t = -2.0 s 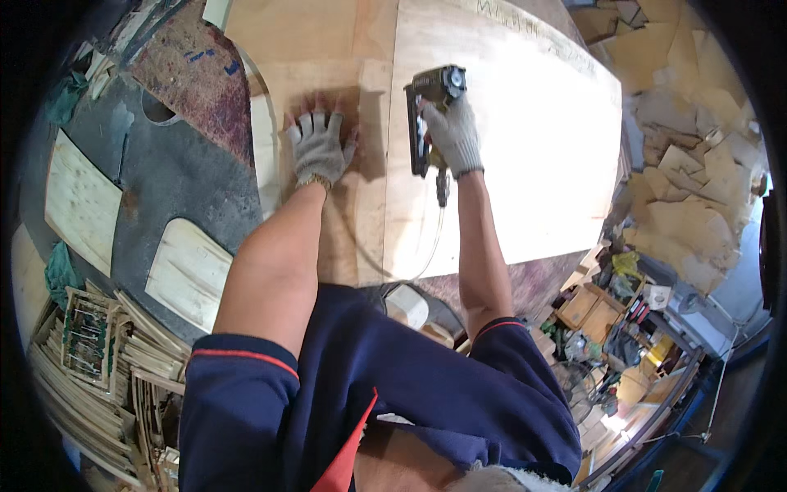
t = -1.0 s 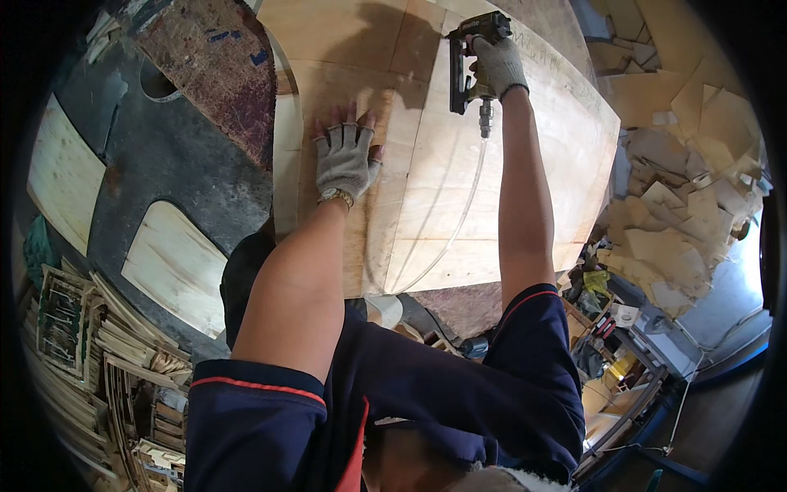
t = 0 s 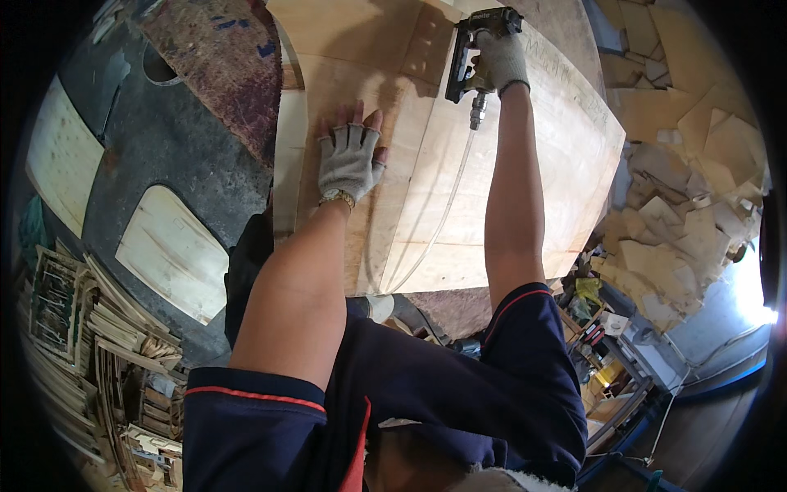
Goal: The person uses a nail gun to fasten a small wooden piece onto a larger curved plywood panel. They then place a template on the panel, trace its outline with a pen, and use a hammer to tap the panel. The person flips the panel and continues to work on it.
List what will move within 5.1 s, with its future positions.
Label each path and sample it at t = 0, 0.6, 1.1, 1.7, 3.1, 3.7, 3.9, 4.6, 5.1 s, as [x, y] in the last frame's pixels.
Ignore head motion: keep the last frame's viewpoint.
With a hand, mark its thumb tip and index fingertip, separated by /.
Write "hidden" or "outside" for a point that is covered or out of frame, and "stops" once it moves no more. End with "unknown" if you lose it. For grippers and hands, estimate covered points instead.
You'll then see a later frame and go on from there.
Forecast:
black and yellow nail gun: [482, 41] [474, 65] [465, 86] [456, 118] [428, 196] [419, 229] [415, 237] [402, 269] [397, 280]
thin air hose: [445, 215] [438, 236] [432, 251] [421, 265] hidden hidden hidden hidden hidden
right hand: [479, 31]/[476, 24] [471, 57]/[466, 49] [465, 84]/[461, 72] [449, 118]/[448, 105] [416, 200]/[418, 190] [410, 236]/[411, 224] [403, 248]/[405, 235] [388, 280]/[392, 272] [386, 293]/[393, 277]

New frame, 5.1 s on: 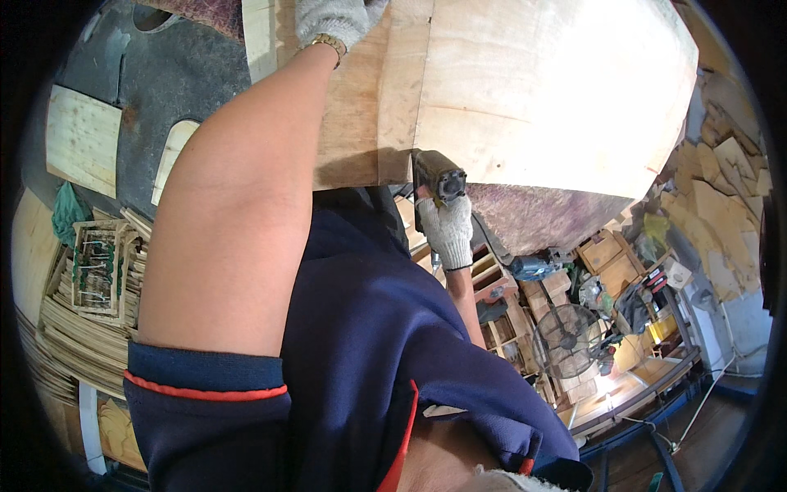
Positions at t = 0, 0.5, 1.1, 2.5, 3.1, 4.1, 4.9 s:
black and yellow nail gun: [439, 178] [434, 199] [431, 200] [137, 230] [128, 188] outside hidden
teal nail gun: hidden hidden hidden [179, 24] [179, 24] [179, 24] outside
thin air hose: hidden hidden hidden [195, 205] [129, 229] [279, 34] hidden
left hand: outside outside outside [117, 238]/[124, 217] [115, 192]/[115, 174] outside [278, 3]/outside
right hand: [425, 193]/[434, 175] [417, 212]/[427, 196] [414, 213]/[428, 193] [204, 241]/[187, 227] [124, 227]/[127, 216] outside outside

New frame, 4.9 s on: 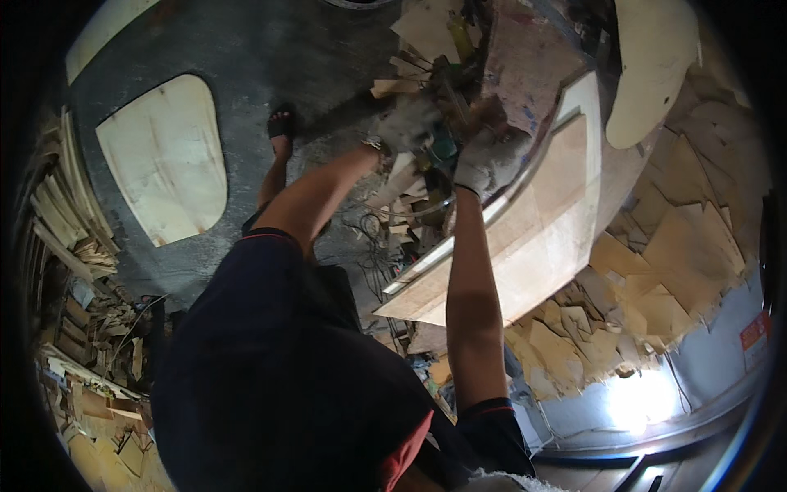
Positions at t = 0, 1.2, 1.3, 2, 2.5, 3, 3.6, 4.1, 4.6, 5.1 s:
teal nail gun: [440, 138] [191, 405] [208, 446] outside outside [360, 165] [423, 136] hidden hidden hidden
thin air hose: hidden hidden hidden outside [394, 411] hidden hidden hidden hidden hidden
large curved plywood panel: [529, 240] [529, 240] [529, 240] [529, 240] [529, 240] [529, 240] [529, 240] [529, 240] [529, 240] [507, 274]
left hand: [427, 138]/[441, 116] [194, 299]/[196, 292] [198, 332]/[196, 324] outside [334, 443]/[324, 413] [351, 164]/[352, 144] [428, 143]/[426, 132] [400, 134]/[412, 106] [357, 225]/[358, 213] [394, 258]/[381, 246]
right hand: [500, 123]/[509, 126] [357, 310]/[353, 273] [353, 333]/[354, 295] outside [414, 328]/[447, 304] [451, 191]/[489, 181] [440, 199]/[485, 188] [437, 195]/[483, 184] [433, 187]/[481, 177] [455, 270]/[471, 271]

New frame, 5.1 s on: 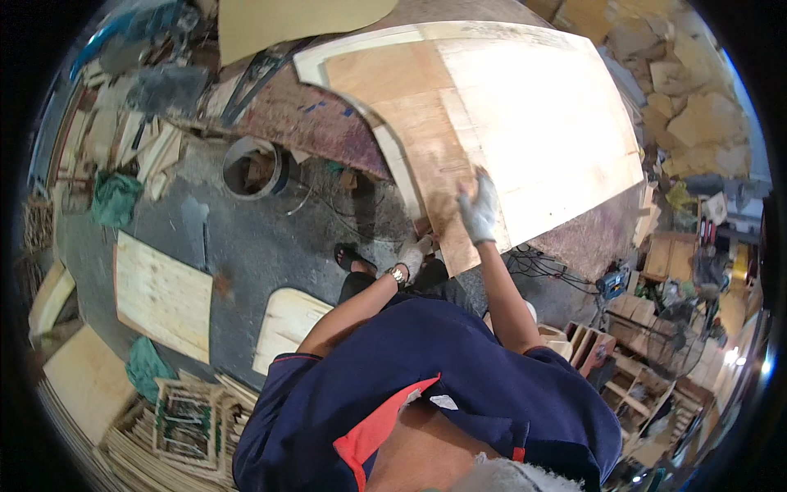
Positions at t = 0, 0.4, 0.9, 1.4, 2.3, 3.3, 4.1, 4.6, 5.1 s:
large curved plywood panel: [516, 133] [514, 139] [551, 143] [561, 126] [663, 172] stops
tan template with handwriting: [295, 18] [295, 18] [295, 18] [295, 18] outside [531, 120] [532, 154] [515, 165] [515, 164]
left hand: [436, 234]/[429, 239] [422, 242]/[431, 249] [404, 261]/[411, 275] [363, 158]/[355, 160] [282, 16]/[284, 13] [520, 171]/[524, 169] [405, 221]/[383, 216] [386, 234]/[359, 232] [404, 280]/[379, 251]
right hand: [460, 186]/[479, 170] [568, 221]/[561, 227] [569, 203]/[563, 210] [518, 172]/[524, 167] [484, 167]/[498, 148] [515, 214]/[487, 214] [587, 204]/[585, 203] [585, 179]/[583, 172] [586, 186]/[585, 180]

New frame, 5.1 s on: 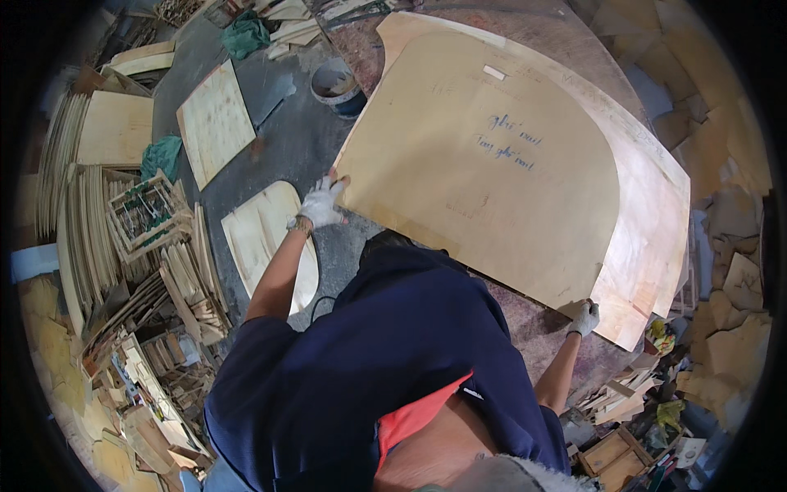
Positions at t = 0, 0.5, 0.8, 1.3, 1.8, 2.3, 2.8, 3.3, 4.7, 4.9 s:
tan template with handwriting: [486, 166] [483, 163] [485, 160] [503, 179] [512, 184] [514, 183] [495, 169] [483, 160] [471, 141] [471, 141]
left hand: [342, 214]/[343, 175] [342, 205]/[340, 172] [342, 206]/[341, 172] [328, 200]/[329, 167] [323, 197]/[326, 165] [324, 197]/[325, 166] [332, 202]/[330, 170] [375, 155]/[366, 136] [376, 126]/[373, 124] [375, 123]/[373, 120]
right hand: [585, 302]/[588, 297] [583, 299]/[587, 292] [584, 297]/[586, 291] [579, 292]/[578, 295] [577, 295]/[578, 294] [577, 296]/[577, 296] [578, 297]/[574, 302] [577, 258]/[596, 259] [475, 186]/[500, 168] [475, 183]/[500, 167]

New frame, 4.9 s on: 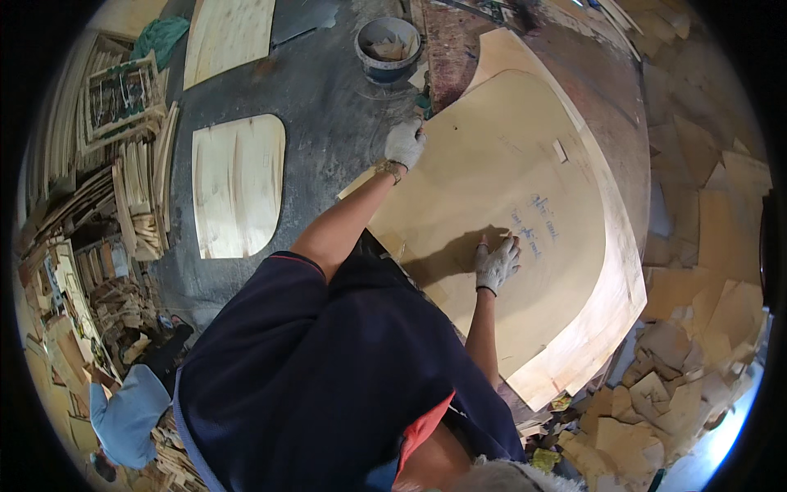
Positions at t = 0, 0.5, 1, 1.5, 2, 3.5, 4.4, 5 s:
metal claw hammer: hidden hidden hidden hidden hidden [313, 40] [240, 250] [444, 285]
left hand: [423, 131]/[421, 126] [429, 127]/[427, 123] [358, 155]/[359, 141] [236, 110]/[230, 114] [261, 79]/[249, 88] [243, 80]/[250, 77] [421, 192]/[458, 179] [419, 200]/[453, 183]
right hand: [483, 238]/[512, 234] [454, 229]/[483, 221] [439, 177]/[453, 177] [394, 70]/[413, 71] [319, 39]/[330, 39] [298, 55]/[302, 66] [234, 238]/[230, 232] [400, 288]/[398, 295]

